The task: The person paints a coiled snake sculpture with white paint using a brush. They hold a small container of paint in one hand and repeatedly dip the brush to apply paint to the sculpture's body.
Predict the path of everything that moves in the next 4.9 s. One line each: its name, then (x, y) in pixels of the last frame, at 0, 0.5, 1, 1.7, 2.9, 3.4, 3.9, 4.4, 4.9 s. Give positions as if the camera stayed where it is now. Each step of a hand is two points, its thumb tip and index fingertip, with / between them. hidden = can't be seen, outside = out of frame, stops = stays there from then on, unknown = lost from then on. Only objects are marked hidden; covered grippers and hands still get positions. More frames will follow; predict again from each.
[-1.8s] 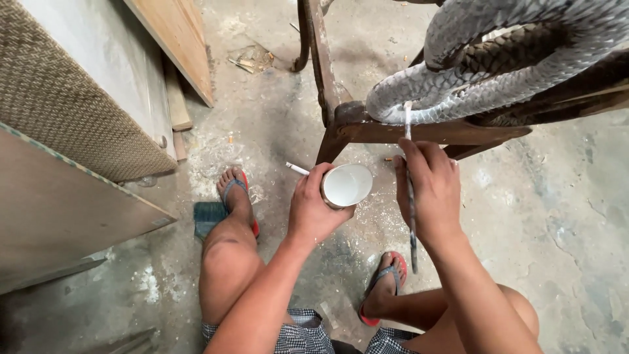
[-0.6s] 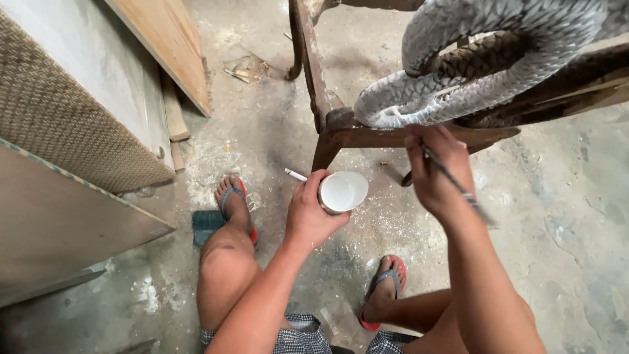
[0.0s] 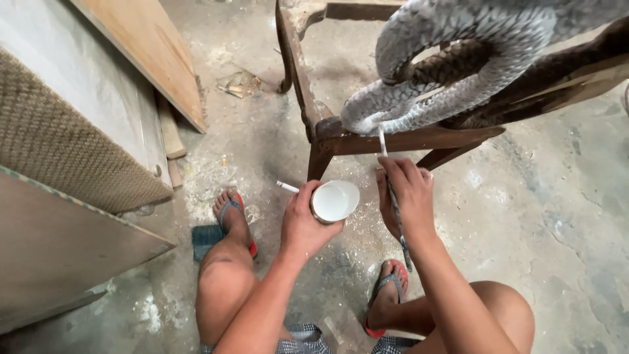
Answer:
small cup of white paint: (335, 202) (336, 203) (334, 203) (364, 232) (373, 233) (370, 230) (361, 220) stops
long thin paintbrush: (394, 199) (397, 209) (395, 205) (432, 227) (434, 222) (433, 223) (479, 217) (473, 208) (483, 202)
white cigarette: (287, 187) (290, 187) (289, 188) (324, 208) (335, 207) (335, 206) (318, 199) stops
left hand: (341, 223)/(320, 186) (341, 224)/(324, 187) (342, 223)/(323, 187) (366, 251)/(358, 212) (374, 254)/(366, 213) (373, 253)/(364, 213) (366, 239)/(349, 202) stops
right hand: (380, 173)/(378, 160) (385, 173)/(383, 157) (382, 176)/(381, 162) (392, 218)/(388, 221) (400, 226)/(392, 230) (394, 228)/(386, 231) (441, 220)/(438, 218) (437, 206)/(434, 206) (450, 197)/(447, 202)

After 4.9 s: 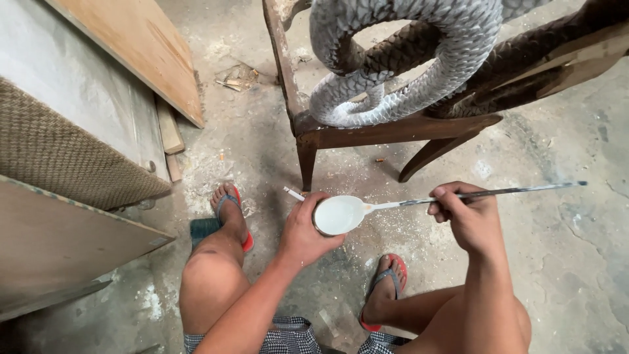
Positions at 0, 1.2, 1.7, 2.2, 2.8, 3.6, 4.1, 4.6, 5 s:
small cup of white paint: (338, 215) (332, 209) (335, 210) (322, 209) stops
long thin paintbrush: (470, 195) (451, 198) (425, 195) (433, 178) (481, 187) (397, 192) (363, 191) (377, 188) (396, 192)
white cigarette: (294, 194) (288, 189) (288, 190) (274, 190) stops
left hand: (342, 237)/(327, 198) (337, 230)/(322, 193) (338, 231)/(326, 194) (327, 229)/(312, 190) (329, 228)/(313, 191) (331, 231)/(315, 195) stops
right hand: (434, 190)/(432, 195) (422, 200)/(417, 199) (387, 195)/(384, 205) (392, 177)/(386, 188) (440, 180)/(430, 180) (378, 162)/(394, 120) (392, 148)/(381, 110) (414, 145)/(395, 105) (378, 156)/(382, 123)

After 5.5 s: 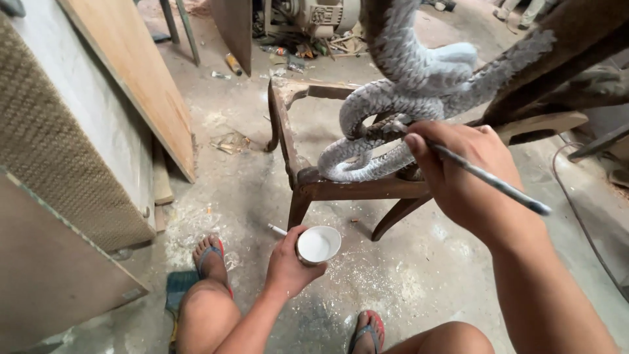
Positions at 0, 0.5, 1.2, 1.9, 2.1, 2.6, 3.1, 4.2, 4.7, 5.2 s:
long thin paintbrush: (457, 160) (446, 147) (396, 128) (402, 140) (442, 147) (390, 215) (412, 210) (471, 140) (452, 133) (441, 122)
right hand: (410, 136)/(411, 142) (410, 131)/(412, 141) (382, 124)/(409, 148) (393, 137)/(417, 155) (401, 133)/(418, 156) (356, 224)/(352, 229) (383, 216)/(376, 224) (433, 137)/(427, 131) (400, 134)/(400, 133) (393, 130)/(390, 130)

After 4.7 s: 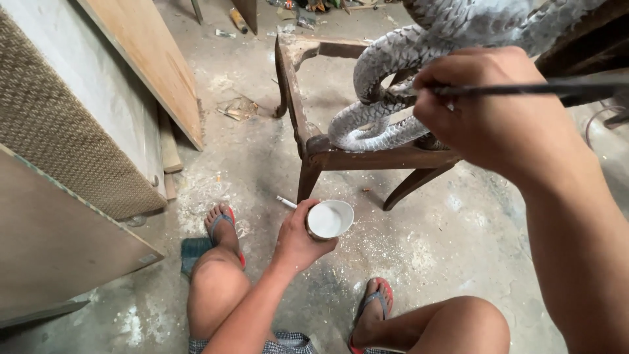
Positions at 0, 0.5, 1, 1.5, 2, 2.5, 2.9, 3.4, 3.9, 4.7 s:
long thin paintbrush: (491, 90) (478, 76) (442, 91) (464, 104) (442, 169) (442, 204) (412, 207) (411, 212) (397, 212) (409, 208)
right hand: (425, 92)/(425, 91) (417, 88)/(412, 88) (406, 94)/(424, 103) (420, 102)/(420, 101) (410, 141)/(399, 135) (420, 164)/(412, 151) (408, 181)/(403, 163) (403, 182)/(398, 166) (398, 186)/(391, 167) (402, 191)/(398, 175)

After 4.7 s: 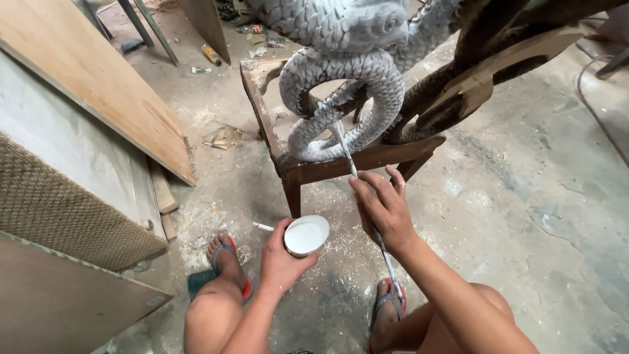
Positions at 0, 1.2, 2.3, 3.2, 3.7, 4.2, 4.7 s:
long thin paintbrush: (368, 208) (364, 213) (358, 219) (356, 213) (344, 229) (368, 215) (365, 214)
right hand: (359, 194)/(350, 179) (353, 197)/(351, 182) (343, 197)/(343, 181) (336, 189)/(337, 171) (335, 208)/(330, 189) (353, 198)/(355, 180) (352, 187)/(348, 167)

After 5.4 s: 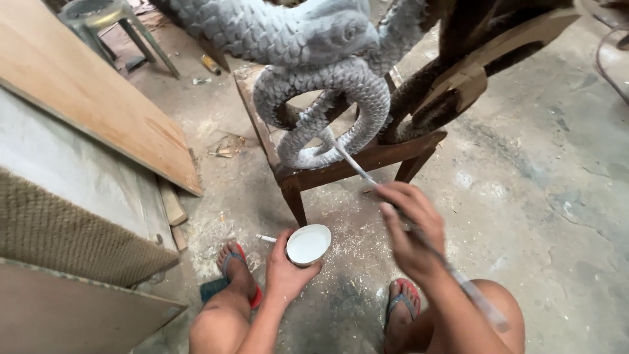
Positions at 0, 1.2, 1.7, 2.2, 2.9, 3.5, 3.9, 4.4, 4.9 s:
small cup of white paint: (309, 246) (320, 248) (323, 246) (321, 250) (335, 254) (322, 251) (297, 252) (263, 255) (266, 253)
long thin paintbrush: (406, 222) hidden hidden (422, 269) (411, 227) (436, 204) (425, 172) (374, 158) (373, 156)
white cigarette: (266, 238) (284, 240) (287, 238) (283, 241) (291, 243) (279, 243) (257, 247) (225, 258) (228, 255)
left hand: (319, 263)/(297, 232) (336, 268)/(311, 237) (339, 266)/(314, 235) (338, 267)/(314, 238) (342, 273)/(323, 239) (334, 269)/(311, 236) (312, 268)/(283, 239) (279, 267)/(249, 246) (284, 264)/(253, 244)

